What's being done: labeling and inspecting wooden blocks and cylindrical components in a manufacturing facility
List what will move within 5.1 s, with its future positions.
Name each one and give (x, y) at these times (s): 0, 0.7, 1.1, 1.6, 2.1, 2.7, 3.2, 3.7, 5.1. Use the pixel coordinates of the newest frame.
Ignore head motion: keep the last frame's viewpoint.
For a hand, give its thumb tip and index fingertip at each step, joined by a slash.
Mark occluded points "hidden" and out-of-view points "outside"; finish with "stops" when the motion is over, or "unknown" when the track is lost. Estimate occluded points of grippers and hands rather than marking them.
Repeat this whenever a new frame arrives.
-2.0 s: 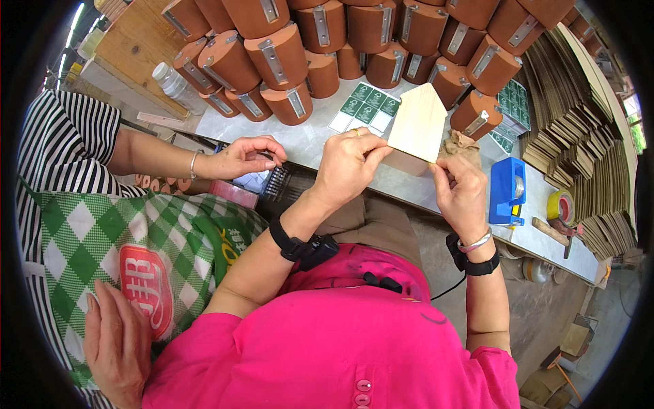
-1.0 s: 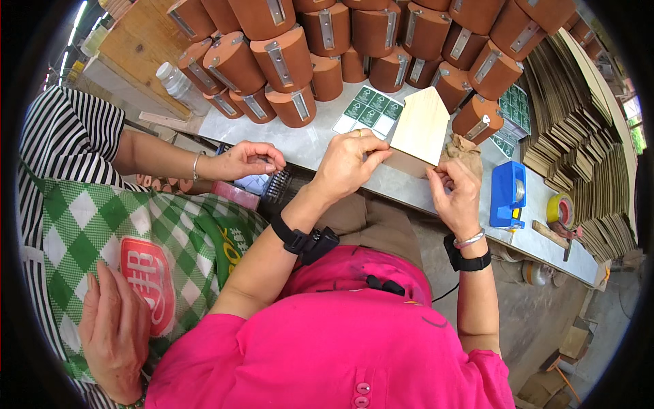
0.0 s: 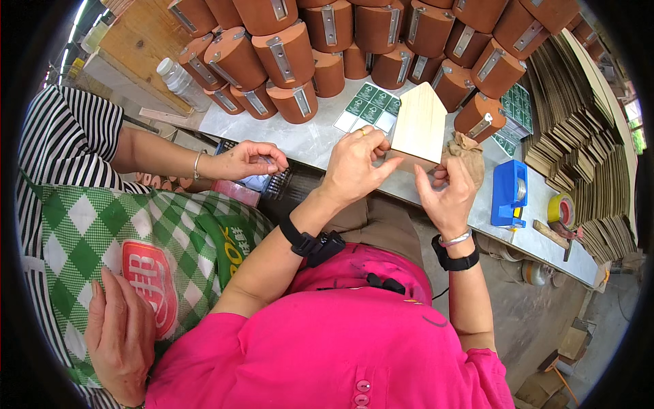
house-shaped wooden block: (418, 127) (419, 126) (415, 128) (416, 130) (416, 141) stops
left hand: (397, 163)/(384, 153) (390, 154)/(390, 143) (389, 94)/(398, 102) (392, 104)/(407, 117) (400, 149)/(408, 144) stops
right hand: (418, 170)/(439, 174) (440, 167)/(443, 158) (442, 141)/(445, 141) (409, 164)/(445, 126) (436, 180)/(437, 139) (437, 179)/(437, 138) (437, 179)/(437, 138) (437, 181)/(438, 138) (436, 177)/(450, 131)

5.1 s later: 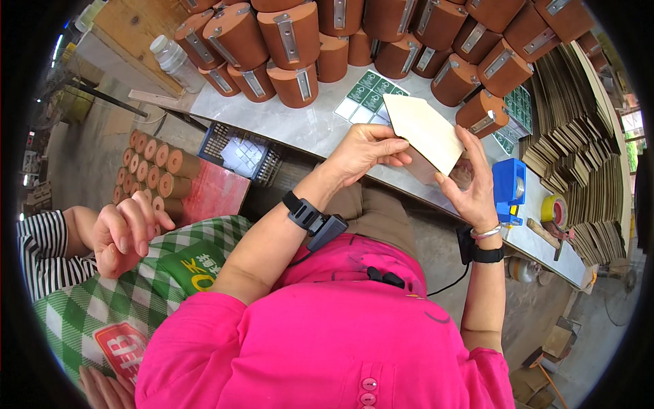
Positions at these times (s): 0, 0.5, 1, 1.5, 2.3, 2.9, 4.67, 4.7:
house-shaped wooden block: (423, 137) (423, 137) (425, 138) (429, 138) (407, 163) (407, 157) (408, 106) (407, 106)
left hand: (402, 141)/(410, 141) (403, 141)/(410, 141) (402, 142)/(408, 143) (397, 130)/(402, 133) (410, 125)/(418, 142) (405, 128)/(416, 140) (368, 104)/(406, 118) (368, 104)/(407, 118)
right hand: (442, 175)/(459, 128) (443, 176)/(462, 129) (434, 176)/(469, 131) (453, 155)/(465, 128) (445, 148)/(433, 140) (441, 159)/(443, 135) (421, 167)/(433, 132) (422, 167)/(435, 131)

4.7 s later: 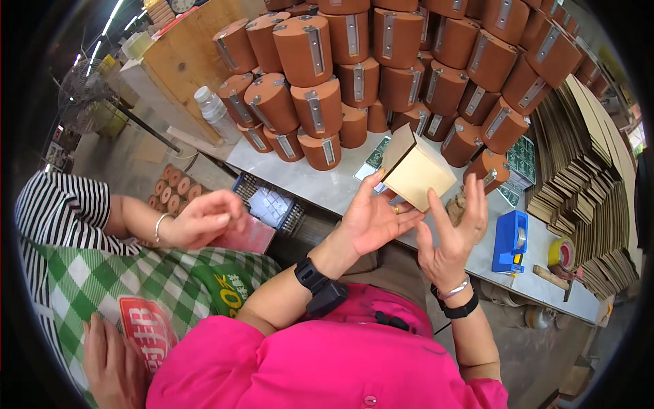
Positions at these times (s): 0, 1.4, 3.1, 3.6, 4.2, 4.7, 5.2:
left hand: (379, 170)/(414, 180) (383, 164)/(429, 173) (400, 188)/(400, 181) (407, 184)/(413, 181) (404, 184)/(409, 186) (405, 187)/(401, 188) (400, 187)/(405, 184)
right hand: (422, 223)/(431, 192) (435, 233)/(436, 240) (434, 234)/(436, 240) (436, 231)/(436, 238) (433, 232)/(436, 241) (433, 234)/(436, 243) (439, 257)/(428, 255)

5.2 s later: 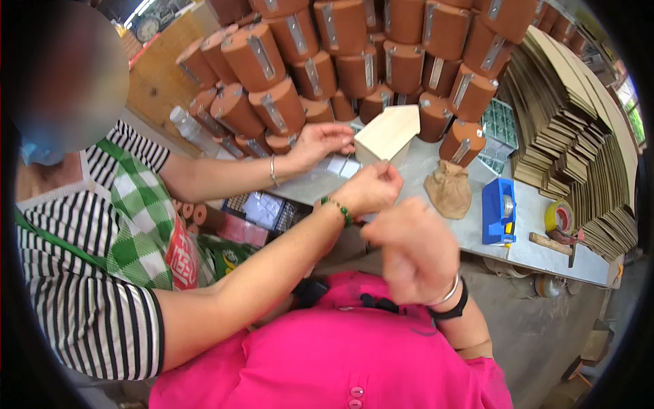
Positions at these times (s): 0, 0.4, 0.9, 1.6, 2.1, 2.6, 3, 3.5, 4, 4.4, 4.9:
left hand: (377, 171)/(381, 167) (384, 173)/(385, 173) (362, 206)/(367, 206) (363, 206)/(368, 205) (365, 204)/(370, 204) (345, 177)/(358, 174) (345, 181)/(347, 179) (355, 193)/(362, 196) (362, 205)/(367, 203) (374, 210)/(375, 207) (395, 178)/(394, 170)
right hand: (403, 233)/(388, 232) (436, 214)/(434, 212) (430, 212)/(430, 212) (430, 210)/(429, 213) (402, 187)/(399, 172) (420, 175)/(415, 166) (431, 145)/(422, 139) (426, 154)/(417, 145) (414, 170)/(406, 164) (418, 194)/(415, 191) (417, 194)/(414, 192)

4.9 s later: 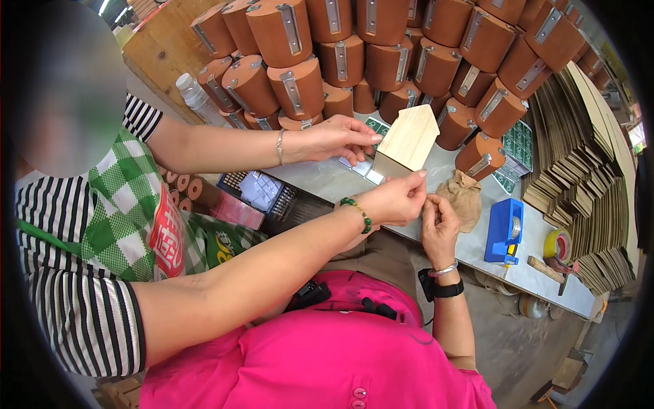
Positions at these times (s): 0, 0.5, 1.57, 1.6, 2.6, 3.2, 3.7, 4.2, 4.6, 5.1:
left hand: (408, 182)/(409, 173) (406, 176)/(407, 176) (403, 174)/(405, 174) (403, 174)/(404, 174) (396, 162)/(400, 163) (375, 156)/(376, 145) (378, 153)/(377, 145) (378, 155)/(376, 151) (376, 157)/(376, 155) (372, 159)/(372, 150)
right hand: (428, 202)/(426, 198) (426, 206)/(427, 203) (426, 202)/(426, 195) (426, 201)/(426, 194) (422, 191)/(424, 180) (416, 181)/(421, 173) (416, 176)/(421, 175) (418, 175)/(424, 179) (418, 175)/(423, 179) (418, 181)/(425, 183)

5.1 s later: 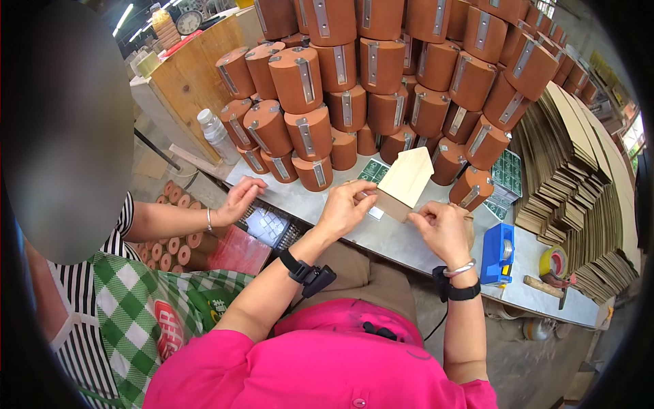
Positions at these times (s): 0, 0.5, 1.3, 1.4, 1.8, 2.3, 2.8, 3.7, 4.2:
left hand: (374, 197)/(374, 189) (366, 201)/(365, 196) (365, 203)/(366, 198) (366, 202)/(366, 198) (366, 206)/(371, 196) (368, 203)/(371, 194) (364, 203)/(365, 197) stops
right hand: (415, 215)/(421, 216) (433, 164)/(421, 182) (430, 169)/(419, 186) (435, 173)/(422, 188) (416, 225)/(410, 219) (385, 238)/(396, 213) (422, 231)/(422, 241) stops

